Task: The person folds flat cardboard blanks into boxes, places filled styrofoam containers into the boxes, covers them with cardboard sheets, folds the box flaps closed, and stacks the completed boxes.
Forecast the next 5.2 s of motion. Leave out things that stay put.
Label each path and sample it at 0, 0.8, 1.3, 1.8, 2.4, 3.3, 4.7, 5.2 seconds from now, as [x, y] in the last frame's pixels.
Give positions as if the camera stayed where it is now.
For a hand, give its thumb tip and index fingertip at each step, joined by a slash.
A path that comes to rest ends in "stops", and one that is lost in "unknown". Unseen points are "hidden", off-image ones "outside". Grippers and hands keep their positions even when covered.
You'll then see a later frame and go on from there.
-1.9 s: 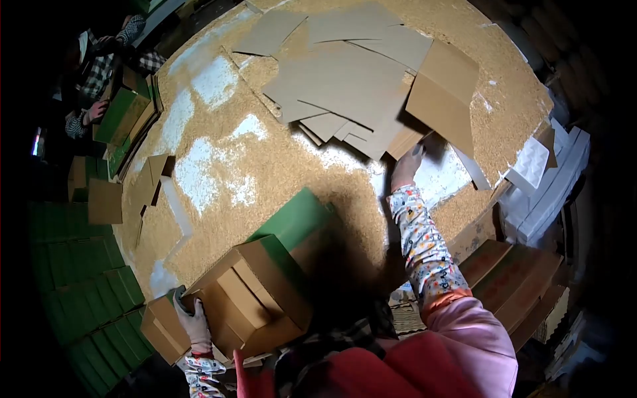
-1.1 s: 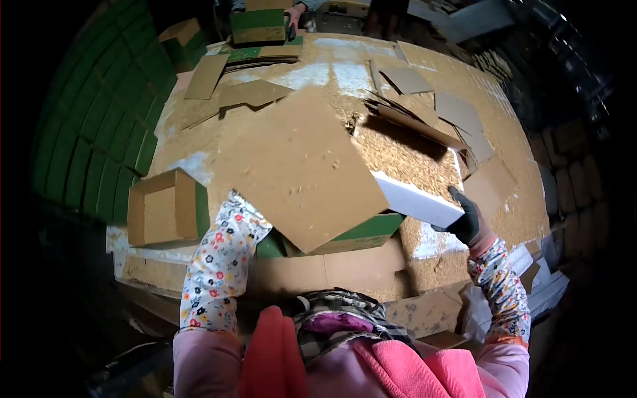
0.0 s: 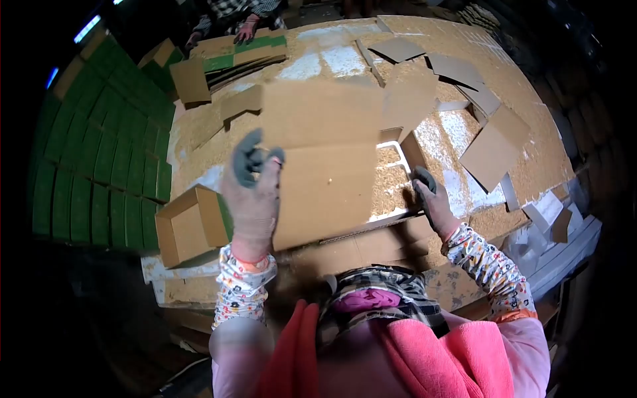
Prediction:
green and brown cardboard box: [393, 194] [393, 194] [364, 176] [340, 175] [174, 230] hidden [180, 224] [180, 224]
filled styrofoam tray: [388, 182] [360, 154] [360, 154] hidden hidden hidden hidden hidden
cardboard sheet: [318, 164] [370, 186] [374, 180] [348, 180] [172, 229] hidden [169, 232] [169, 232]
cardboard sheet: hidden hidden hidden hidden hidden hidden [308, 217] [387, 105]
left hand: [291, 164]/[280, 147] [340, 182]/[340, 163] [359, 177]/[354, 155] [299, 192]/[301, 189] [186, 276]/[185, 270] [281, 328]/[282, 331] [167, 307]/[163, 303] [135, 151]/[152, 123]
right hand: [419, 181]/[418, 170] [429, 141]/[419, 127] [420, 153]/[412, 150] [382, 164]/[374, 166] [196, 217]/[201, 209] [262, 303]/[259, 286] [331, 226]/[321, 220] [372, 146]/[380, 138]

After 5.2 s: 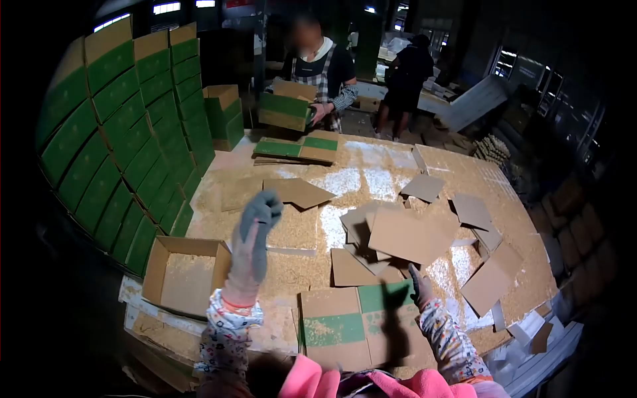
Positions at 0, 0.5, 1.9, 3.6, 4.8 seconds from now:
green and brown cardboard box: [363, 326] [363, 326] [441, 297] [403, 309] [400, 315]
filled styrofoam tray: hidden hidden [508, 307] [508, 307] [493, 311]
cardboard sheet: [410, 235] [402, 204] stops
left hand: [253, 217]/[269, 196] [198, 231]/[236, 169] [384, 307]/[377, 294] [344, 337]/[344, 319] [368, 287]/[362, 276]
right hand: [406, 274]/[410, 268] [479, 267]/[474, 229] [492, 280]/[497, 282] [438, 304]/[443, 286] [504, 323]/[499, 319]

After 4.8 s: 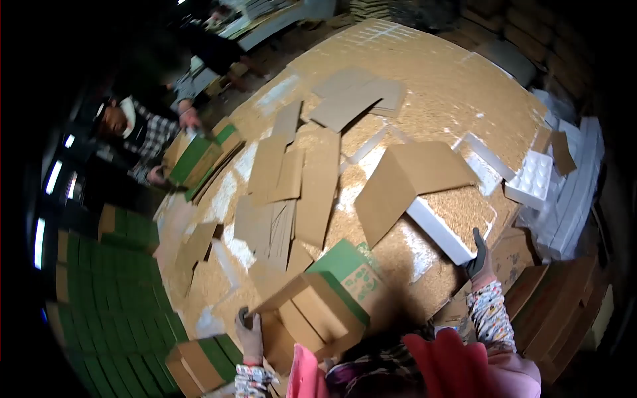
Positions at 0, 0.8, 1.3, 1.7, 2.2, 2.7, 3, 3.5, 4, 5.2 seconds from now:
green and brown cardboard box: [307, 318] [306, 312] [306, 312] [306, 312] [306, 312] [306, 312] [305, 308] [186, 356] [181, 368] [181, 368]
green and brown cardboard box: [346, 271] [346, 271] [346, 271] [346, 271] [346, 271] [346, 271] [346, 271] [346, 271] [317, 316] [319, 301]
filled styrofoam tray: [453, 219] [294, 315] [302, 318] [302, 318] [302, 318] hidden hidden hidden hidden hidden
cardboard sheet: [408, 184] [408, 184] [263, 267] [229, 298] [292, 317] [298, 333] [304, 312] [185, 365] [176, 376] [176, 376]
left hand: [255, 317]/[244, 310] [235, 308]/[233, 300] [229, 295]/[229, 289] [204, 330]/[199, 319] [328, 334]/[324, 318] [278, 334]/[269, 316] [290, 323]/[279, 316] outside/[201, 392] [224, 387]/[227, 384] [301, 350]/[267, 329]
right hand: [477, 233]/[469, 225] [319, 315]/[322, 299] [224, 316]/[206, 301] [222, 314]/[213, 305] [265, 290]/[258, 267] [305, 306]/[300, 292] [324, 297]/[332, 278] [198, 358]/[203, 352] [260, 365]/[260, 344] [320, 279]/[317, 257]

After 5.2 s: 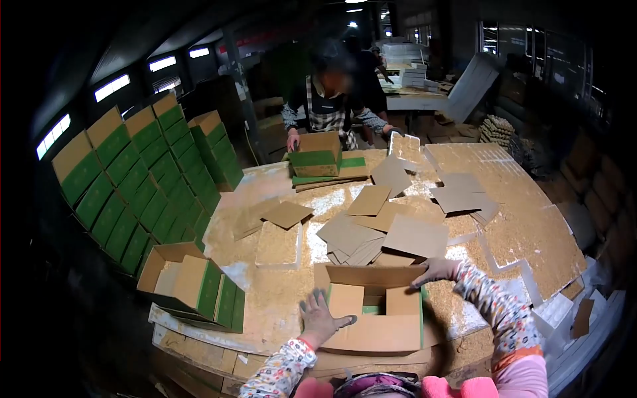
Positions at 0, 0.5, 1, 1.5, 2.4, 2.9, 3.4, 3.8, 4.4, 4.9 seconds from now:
green and brown cardboard box: [374, 310] [376, 312] [370, 313] [371, 311] [367, 308] [374, 303] [368, 295] [370, 299] [340, 292] [169, 270]
filled styrofoam tray: [503, 244] [503, 244] [503, 244] [499, 248] [367, 302] [373, 305] hidden hidden hidden hidden
cardboard sheet: [416, 237] [416, 237] [416, 237] [416, 237] [416, 237] [415, 225] [371, 291] [368, 304] [334, 277] [160, 266]
left hand: [360, 326]/[338, 298] [339, 335]/[336, 316] [328, 294]/[324, 280] [325, 297]/[321, 280] [330, 275]/[328, 274] [334, 281]/[327, 274] [345, 302]/[345, 285] [329, 298]/[326, 289] [237, 308]/[226, 302] [148, 305]/[150, 297]
right hand: [409, 282]/[409, 272] [434, 291]/[416, 289] [457, 278]/[463, 273] [505, 254]/[510, 267] [396, 302]/[401, 287] [433, 234]/[436, 232] [343, 335]/[340, 320] [411, 285]/[406, 272] [371, 288]/[359, 288] [174, 266]/[191, 266]

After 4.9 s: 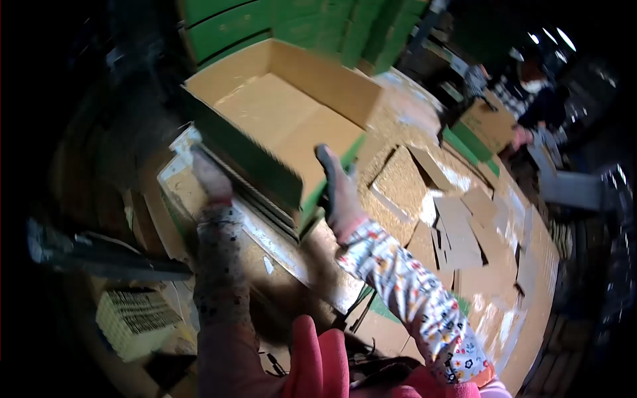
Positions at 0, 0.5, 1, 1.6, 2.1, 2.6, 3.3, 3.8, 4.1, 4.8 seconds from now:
green and brown cardboard box: [398, 323] [418, 321] [414, 320] [440, 333] [499, 347] [498, 339] [472, 353] [481, 343] [458, 333] [477, 332]
left hand: [198, 150]/[209, 138] [381, 319]/[362, 296] [370, 282]/[360, 261] [409, 332]/[406, 305] [494, 316]/[474, 312] [480, 293]/[466, 293] [451, 339]/[450, 308] [405, 337]/[426, 333] [452, 300]/[456, 286] [464, 304]/[465, 292]
right hand: [334, 152]/[340, 158] [452, 347]/[464, 347] [435, 361]/[426, 359] [469, 369]/[463, 367] [522, 338]/[520, 335] [516, 345]/[519, 340] [469, 370]/[484, 348] [504, 341]/[493, 331] [506, 354]/[502, 355] [494, 387]/[490, 383]

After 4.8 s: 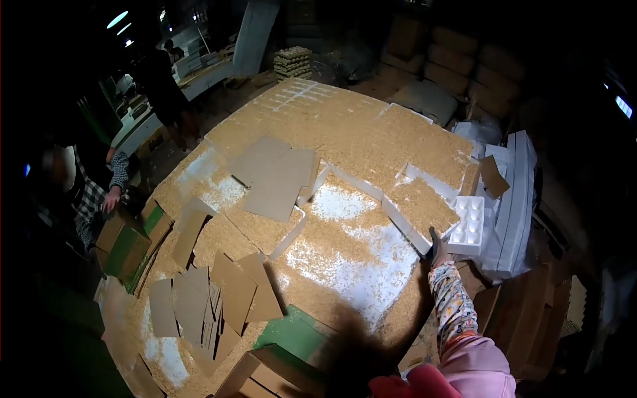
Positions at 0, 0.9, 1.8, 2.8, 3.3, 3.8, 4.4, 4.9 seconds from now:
green and brown cardboard box: [271, 378] outside outside outside hidden hidden hidden hidden
green and brown cardboard box: [296, 335] [296, 335] [296, 335] [296, 335] [296, 335] [285, 387] [305, 351] [310, 357]
filled styrofoam tray: [420, 209] outside hidden hidden hidden hidden hidden hidden
cardboard sheet: [233, 291] [233, 291] [276, 383] [181, 366] hidden hidden hidden hidden
left hand: outside/[212, 397] [215, 393]/[212, 387] outside unknown
right hand: [436, 230]/[429, 230] [283, 397]/[286, 379] outside outside unknown

